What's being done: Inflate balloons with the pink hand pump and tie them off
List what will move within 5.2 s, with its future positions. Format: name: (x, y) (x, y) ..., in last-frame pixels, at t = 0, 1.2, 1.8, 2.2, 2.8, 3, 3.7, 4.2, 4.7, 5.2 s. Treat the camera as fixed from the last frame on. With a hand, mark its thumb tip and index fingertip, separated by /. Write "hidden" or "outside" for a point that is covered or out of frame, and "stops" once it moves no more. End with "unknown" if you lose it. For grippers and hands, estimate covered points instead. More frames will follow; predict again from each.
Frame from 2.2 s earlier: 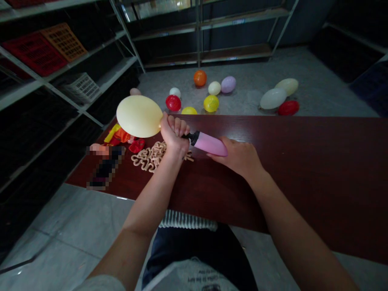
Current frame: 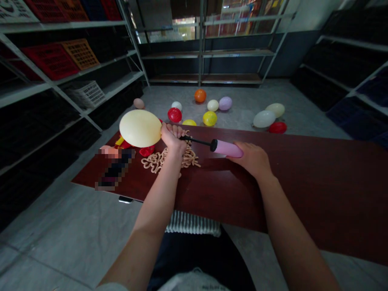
pale yellow balloon: (141, 128) (148, 127) (130, 129) (132, 125) (152, 126) (148, 127) (131, 131) (151, 124) (145, 125) (126, 129)
pink hand pump: (219, 146) (209, 148) (218, 145) (215, 146) (211, 148) (210, 148) (224, 145) (214, 150) (213, 148) (223, 145)
left hand: (167, 121)/(170, 133) (175, 120)/(180, 136) (157, 120)/(162, 133) (158, 119)/(163, 133) (179, 122)/(183, 137) (175, 121)/(179, 135) (158, 121)/(162, 134) (178, 121)/(183, 138) (173, 121)/(179, 136) (156, 120)/(162, 133)
right hand: (229, 156)/(234, 145) (216, 156)/(217, 147) (232, 153)/(235, 143) (227, 156)/(230, 144) (217, 158)/(223, 147) (217, 157)/(223, 145) (236, 152)/(241, 141) (219, 159)/(225, 148) (217, 157)/(225, 146) (236, 153)/(241, 141)

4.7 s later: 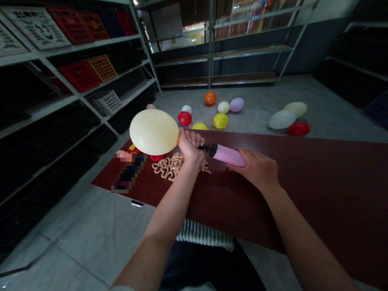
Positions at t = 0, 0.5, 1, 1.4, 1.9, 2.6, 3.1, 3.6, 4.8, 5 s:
pale yellow balloon: (155, 132) (138, 136) (142, 134) (156, 132) (149, 135) (138, 136) (154, 128) (148, 135) (143, 121) (149, 124)
pink hand pump: (223, 154) (234, 151) (228, 154) (222, 156) (227, 152) (234, 153) (224, 155) (229, 151) (224, 156) (224, 154)
left hand: (182, 126)/(188, 142) (165, 126)/(171, 139) (170, 125)/(177, 140) (185, 127)/(191, 143) (176, 127)/(180, 140) (165, 126)/(172, 140) (185, 126)/(193, 143) (176, 128)/(182, 141) (185, 124)/(192, 143) (182, 125)/(191, 143)
right hand: (229, 163)/(237, 151) (249, 159)/(255, 146) (237, 164)/(244, 152) (225, 166)/(233, 154) (238, 160)/(245, 147) (245, 163)/(252, 151) (226, 165)/(235, 153) (241, 158)/(248, 146) (225, 167)/(236, 155) (226, 165)/(237, 152)

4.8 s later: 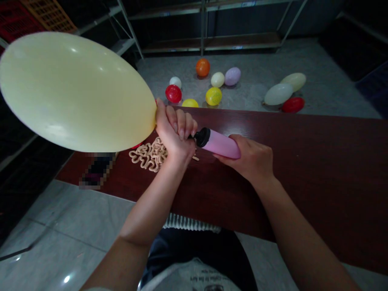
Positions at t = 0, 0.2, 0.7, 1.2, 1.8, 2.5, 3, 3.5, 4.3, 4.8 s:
pale yellow balloon: (78, 93) (95, 98) (93, 115) (67, 120) (98, 98) (99, 118) (59, 112) (109, 95) (102, 115) (65, 113)
pink hand pump: (215, 142) (215, 139) (221, 137) (229, 138) (214, 143) (222, 136) (225, 140) (215, 143) (221, 136) (224, 142)
left hand: (159, 98)/(172, 126) (157, 100)/(170, 126) (144, 101)/(155, 121) (116, 97)/(137, 123) (161, 100)/(175, 126) (144, 103)/(154, 123) (125, 97)/(138, 122) (163, 101)/(178, 125) (149, 104)/(156, 122) (130, 98)/(144, 123)
right hand: (216, 154)/(229, 139) (217, 151)/(230, 135) (232, 148)/(246, 131) (236, 150)/(252, 135) (216, 156)/(229, 142) (236, 144)/(247, 129) (234, 152)/(246, 140) (217, 155)/(230, 143) (232, 146)/(246, 132) (233, 154)/(244, 142)

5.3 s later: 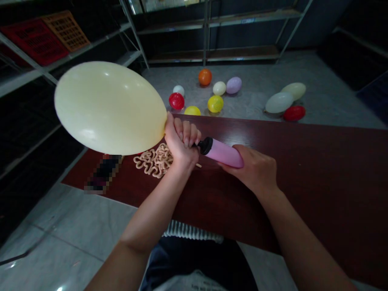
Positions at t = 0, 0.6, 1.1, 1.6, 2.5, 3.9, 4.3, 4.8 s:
pale yellow balloon: (110, 107) (103, 124) (90, 126) (103, 114) (115, 123) (120, 121) (117, 123) (82, 130)
pink hand pump: (218, 151) (217, 146) (227, 143) (218, 150) (218, 145) (217, 147) (217, 146) (235, 144)
left hand: (168, 112)/(181, 135) (157, 111)/(165, 133) (138, 109)/(148, 130) (153, 108)/(162, 133) (161, 113)/(168, 133) (170, 115)/(180, 135) (166, 115)/(174, 134) (139, 110)/(152, 132)
right hand: (220, 162)/(232, 150) (227, 155)/(237, 141) (239, 153)/(252, 139) (223, 161)/(236, 149) (227, 154)/(237, 141) (223, 156)/(230, 143) (226, 153)/(234, 141) (248, 148)/(256, 136)

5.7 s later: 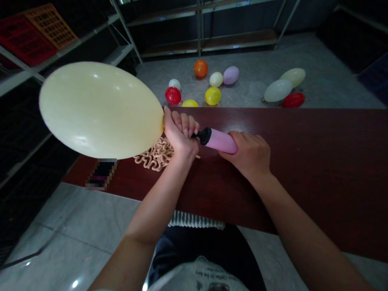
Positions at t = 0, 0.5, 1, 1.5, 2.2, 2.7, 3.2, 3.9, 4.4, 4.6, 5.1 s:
pale yellow balloon: (101, 110) (95, 123) (82, 130) (95, 107) (98, 116) (84, 126) (75, 117) (80, 104) (89, 128) (82, 133) (81, 128)
pink hand pump: (216, 139) (219, 135) (223, 134) (216, 138) (211, 135) (229, 133) (222, 137) (209, 140) (221, 136) (230, 133) (223, 138)
left hand: (164, 106)/(180, 128) (147, 106)/(160, 124) (130, 108)/(141, 125) (154, 104)/(166, 126) (154, 105)/(164, 124) (139, 107)/(148, 125) (142, 105)/(154, 126) (153, 105)/(170, 123) (144, 108)/(154, 127) (136, 109)/(147, 127) (140, 108)/(151, 129)
right hand: (223, 149)/(229, 138) (229, 141)/(236, 130) (238, 141)/(245, 129) (225, 147)/(232, 137) (222, 143)/(228, 132) (244, 138)/(251, 125) (233, 146)/(241, 136) (217, 146)/(224, 135) (237, 140)/(239, 129) (246, 137)/(248, 126) (237, 144)/(240, 136)

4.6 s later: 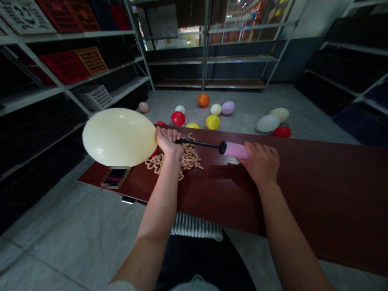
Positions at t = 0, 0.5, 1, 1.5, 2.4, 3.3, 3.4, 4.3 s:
pale yellow balloon: (120, 137) (123, 134) (142, 125) (137, 128) (126, 125) (134, 124) (133, 130) (127, 121)
pink hand pump: (227, 149) (222, 152) (215, 155) (215, 152) (222, 152) (216, 151) (218, 151) (215, 153)
left hand: (159, 125)/(165, 139) (163, 125)/(169, 140) (182, 125)/(188, 143) (176, 126)/(180, 141) (164, 123)/(169, 139) (174, 125)/(180, 140) (171, 125)/(177, 139) (167, 122)/(172, 138)
right hand: (240, 153)/(241, 145) (233, 160)/(235, 153) (221, 162)/(226, 156) (224, 158)/(229, 149) (233, 161)/(239, 154) (225, 158)/(230, 148) (228, 158)/(233, 148) (223, 164)/(230, 154)

